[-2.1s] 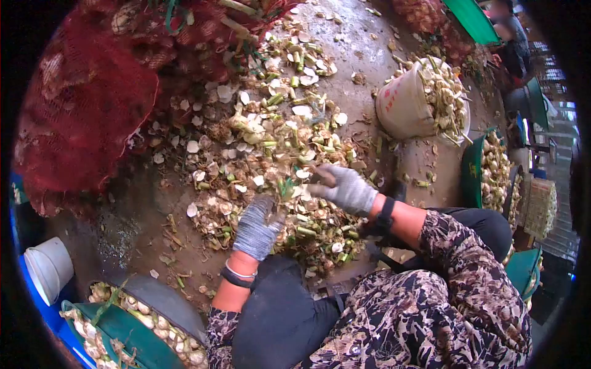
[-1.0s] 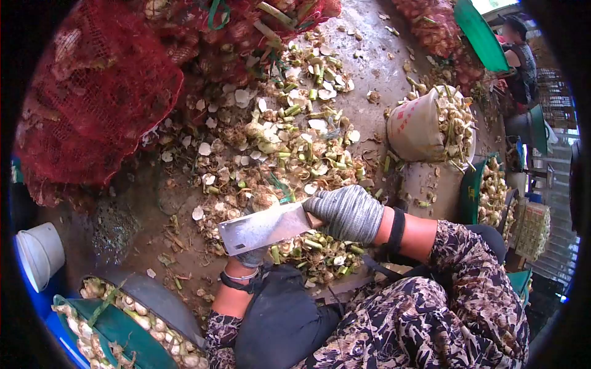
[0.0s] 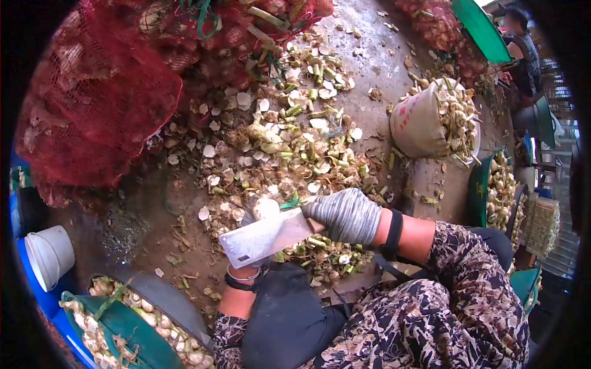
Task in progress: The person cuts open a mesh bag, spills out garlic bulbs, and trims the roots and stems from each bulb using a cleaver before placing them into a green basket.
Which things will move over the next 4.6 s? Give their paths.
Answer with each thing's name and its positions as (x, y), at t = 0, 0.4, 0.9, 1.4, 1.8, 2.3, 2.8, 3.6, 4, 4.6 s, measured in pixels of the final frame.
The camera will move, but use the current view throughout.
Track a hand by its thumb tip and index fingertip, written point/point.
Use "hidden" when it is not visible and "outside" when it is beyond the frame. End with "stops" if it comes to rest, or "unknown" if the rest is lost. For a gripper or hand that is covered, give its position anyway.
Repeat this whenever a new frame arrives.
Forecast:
steel cleaver: (266, 236) (309, 177) (325, 154) (305, 158) (310, 163) (302, 133) (262, 210) (280, 183) (317, 147) (306, 154)
garlic bulb: (266, 208) (258, 221) hidden hidden hidden hidden hidden hidden hidden hidden
garlic bulb: (267, 138) (267, 138) (267, 138) (253, 139) (276, 196) (275, 186) (266, 189) (273, 199) (113, 254) hidden
garlic bulb: hidden hidden hidden hidden (255, 129) (255, 129) (255, 129) (255, 129) (255, 129) (253, 183)
left hand: (266, 217)/(265, 199) (267, 224)/(249, 202) (219, 161)/(217, 146) (273, 157)/(273, 150) (287, 198)/(281, 190) (267, 204)/(265, 173) (242, 207)/(251, 189) (280, 211)/(280, 194) (107, 284)/(111, 205) (251, 174)/(255, 166)
right hand: (319, 219)/(314, 213) (345, 185)/(342, 181) (349, 175)/(353, 166) (339, 177)/(339, 164) (335, 179)/(333, 168) (296, 180)/(301, 187) (314, 201)/(309, 189) (331, 170)/(328, 167) (342, 167)/(344, 161) (324, 179)/(329, 170)

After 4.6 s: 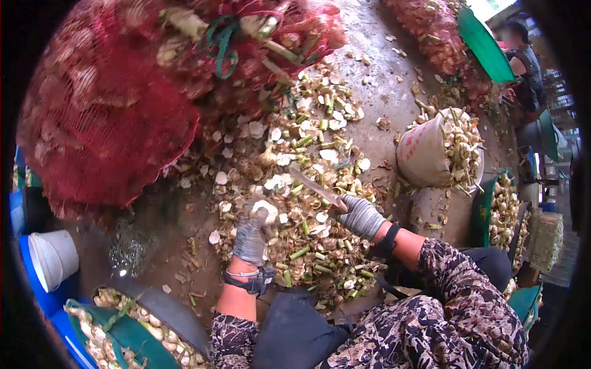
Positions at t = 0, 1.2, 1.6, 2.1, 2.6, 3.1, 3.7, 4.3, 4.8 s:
steel cleaver: (316, 187) (333, 179) (303, 200) (291, 201) (293, 195) (274, 257) (338, 185) (342, 193) (338, 194)
garlic bulb: (264, 212) (287, 226) (284, 231) (285, 232) (275, 225) (279, 224) (283, 243) hidden hidden
garlic bulb: hidden (269, 182) (269, 182) (269, 182) (269, 182) (269, 182) (269, 182) (286, 187) (250, 237)
left hand: (264, 208)/(267, 199) (304, 227)/(296, 214) (293, 236)/(287, 225) (292, 239)/(284, 226) (268, 240)/(276, 216) (273, 248)/(277, 232) (301, 256)/(282, 227) (296, 198)/(288, 174) (265, 248)/(253, 227)
right hand: (333, 212)/(337, 203) (339, 207)/(345, 196) (317, 234)/(323, 215) (306, 233)/(318, 225) (293, 238)/(296, 229) (322, 250)/(323, 243) (364, 199)/(365, 195) (363, 206)/(365, 198) (351, 215)/(353, 203)

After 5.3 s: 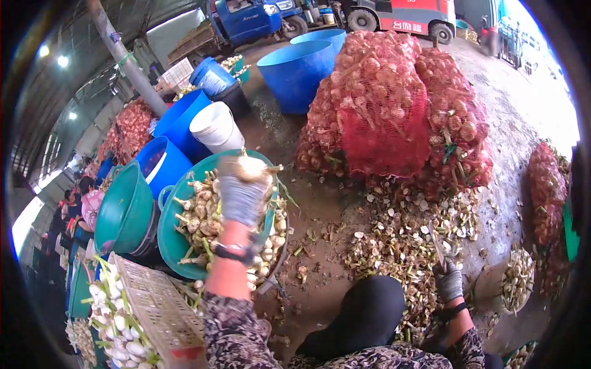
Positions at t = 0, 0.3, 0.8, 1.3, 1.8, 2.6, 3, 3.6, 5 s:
steel cleaver: (438, 247) (443, 259) (457, 312) (501, 251) (491, 248) (484, 254) (489, 257) (500, 257) (543, 293)
pile of garlic trimmings: (406, 249) (406, 249) (406, 249) (435, 262) (434, 251) (439, 250) (446, 259) (433, 276) (434, 286)
left hand: (261, 168)/(251, 161) (242, 185)/(218, 166) (352, 233)/(343, 231) (430, 276)/(434, 267) (424, 231)/(418, 222) (434, 212)/(435, 202) (464, 240)/(468, 230) (436, 249)/(438, 238) (452, 242)/(450, 238)
right hand: (435, 266)/(439, 263) (442, 278)/(446, 275) (469, 300)/(473, 299) (481, 268)/(483, 271) (474, 261)/(476, 262) (473, 262)/(477, 260) (476, 264)/(482, 262) (483, 270)/(487, 268) (520, 307)/(511, 308)

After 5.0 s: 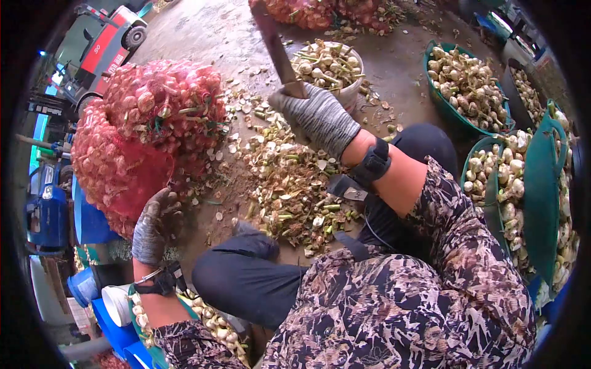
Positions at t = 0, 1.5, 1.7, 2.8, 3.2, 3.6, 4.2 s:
steel cleaver: (275, 48) (234, 117) (231, 139) (133, 106) (109, 101) stops
red mesh bag of garlic: (118, 166) (118, 166) (118, 166) (101, 166) (106, 172) (109, 173) (111, 168)
left hand: (155, 200)/(168, 189) (155, 220)/(162, 215) (149, 220)/(154, 219) (112, 176)/(121, 174) (142, 206)/(148, 205) (129, 196)/(127, 198) (82, 190)/(88, 178)
right hand: (270, 97)/(278, 108) (249, 156)/(257, 157) (246, 170)/(253, 168) (145, 112)/(151, 103) (119, 95)/(122, 90) stops

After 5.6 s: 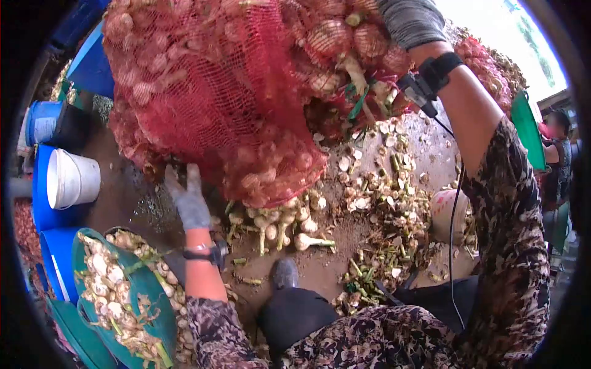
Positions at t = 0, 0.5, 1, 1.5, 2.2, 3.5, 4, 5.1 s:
steel cleaver: hidden hidden hidden hidden (305, 261) (330, 236) (299, 282) (327, 244)
red mesh bag of garlic: (217, 92) (205, 70) (207, 60) (228, 128) stops
garlic bulb: hidden hidden hidden (239, 246) (241, 244) (292, 279) (295, 270) (275, 270)
left hand: (193, 162)/(170, 157) (210, 127)/(216, 135) (162, 96)/(162, 100) (251, 240)/(239, 235) (245, 249)/(234, 241) (307, 288)/(296, 268) (305, 288)/(302, 269) (276, 271)/(275, 261)
right hand: outside outside outside (430, 22)/(428, 19) (330, 277)/(330, 267) (343, 253)/(348, 247) (337, 272)/(337, 268) (350, 263)/(353, 257)

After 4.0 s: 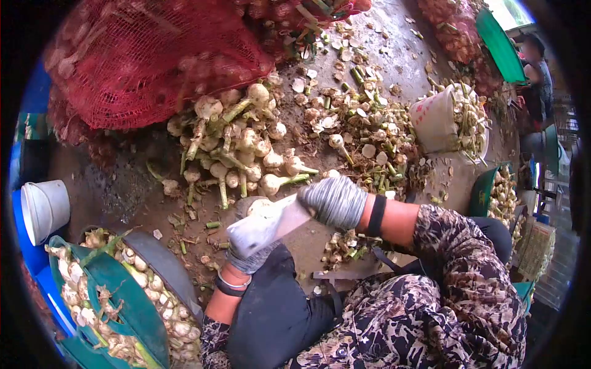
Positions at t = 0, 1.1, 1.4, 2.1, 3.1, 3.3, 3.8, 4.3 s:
steel cleaver: (270, 224) (294, 170) (293, 169) (259, 198) (285, 156) (271, 155) (256, 233) (273, 201)
garlic bulb: (260, 209) (231, 212) hidden hidden hidden hidden hidden hidden
garlic bulb: (170, 186) (170, 186) (170, 186) (195, 201) (256, 197) (255, 197) (264, 202) (260, 222)
left hand: (280, 231)/(268, 205) (230, 212)/(228, 201) (92, 297)/(83, 253) (190, 185)/(191, 184) (269, 216)/(258, 170) (270, 213)/(256, 175) (274, 225)/(267, 205) (275, 218)/(261, 198)
right hand: (314, 200)/(313, 195) (329, 188)/(331, 179) (324, 194)/(323, 182) (296, 204)/(293, 193) (284, 178)/(288, 197) (278, 191)/(287, 195) (309, 215)/(307, 210) (321, 199)/(317, 191)

